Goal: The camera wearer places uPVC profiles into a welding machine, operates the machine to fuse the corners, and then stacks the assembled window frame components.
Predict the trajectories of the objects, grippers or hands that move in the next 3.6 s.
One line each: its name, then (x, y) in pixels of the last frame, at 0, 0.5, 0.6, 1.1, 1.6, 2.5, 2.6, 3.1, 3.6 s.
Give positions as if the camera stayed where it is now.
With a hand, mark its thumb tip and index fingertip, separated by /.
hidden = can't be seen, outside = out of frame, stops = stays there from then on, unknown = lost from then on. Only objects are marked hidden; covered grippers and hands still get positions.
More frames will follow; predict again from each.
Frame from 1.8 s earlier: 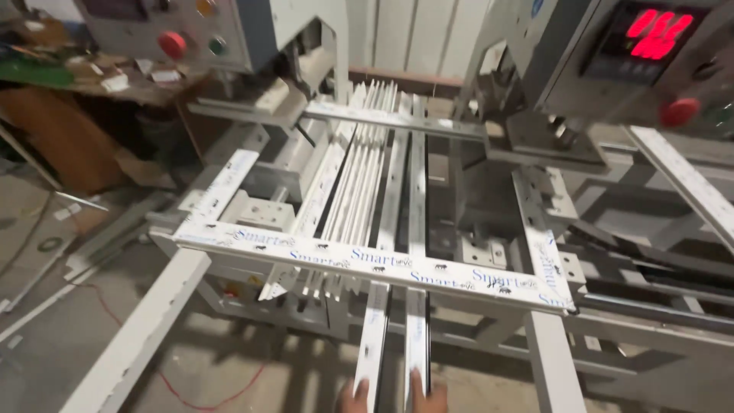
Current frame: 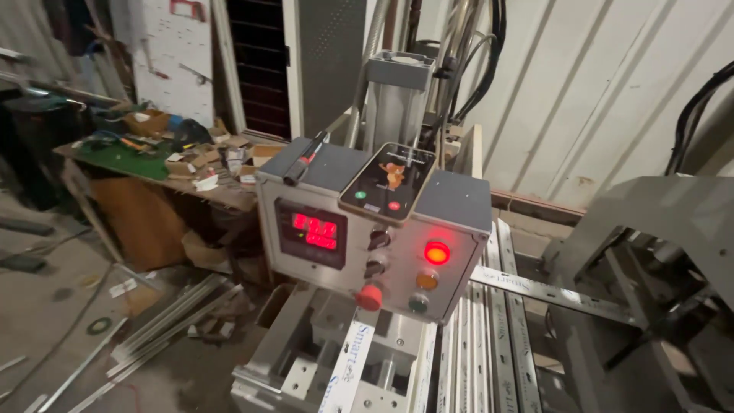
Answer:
long white uPVC profile: (505, 338) (505, 338) (505, 338) (505, 338) (507, 340) (497, 354) (500, 357) hidden hidden
long white uPVC profile: hidden (497, 343) (495, 354) (489, 347) (488, 348) (477, 350) (476, 352) hidden hidden

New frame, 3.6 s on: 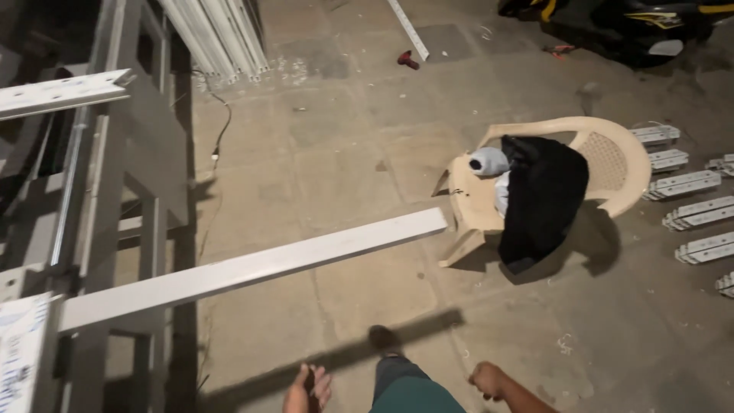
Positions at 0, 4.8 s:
left hand: (303, 366)/(314, 367) (326, 391)/(327, 408)
right hand: (466, 377)/(474, 382) outside

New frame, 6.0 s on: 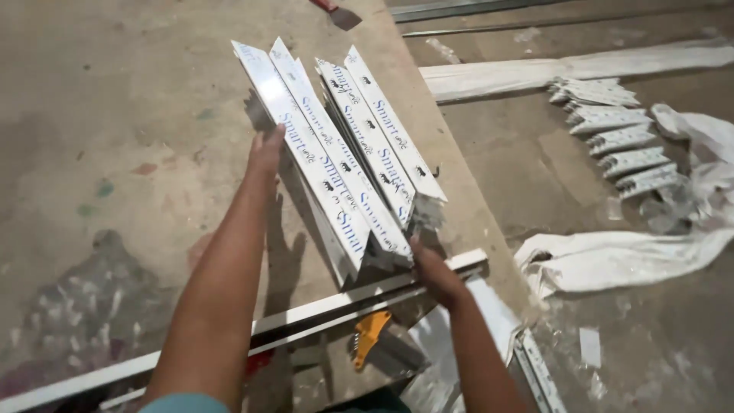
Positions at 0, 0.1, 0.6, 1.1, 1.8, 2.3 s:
bundle of short mitred uPVC profiles: (325, 163) (333, 152) (339, 117) (360, 102) (354, 153) (368, 108)
left hand: (283, 125)/(265, 129) (306, 113)/(282, 124) (319, 116)/(321, 124) (350, 150)/(360, 161) (334, 138)/(343, 152) (356, 167)/(330, 158)
right hand: (414, 237)/(398, 247) (412, 237)/(393, 240) (390, 210)/(382, 209) (382, 192)/(370, 195) (347, 151)/(340, 156) (366, 178)/(365, 162)

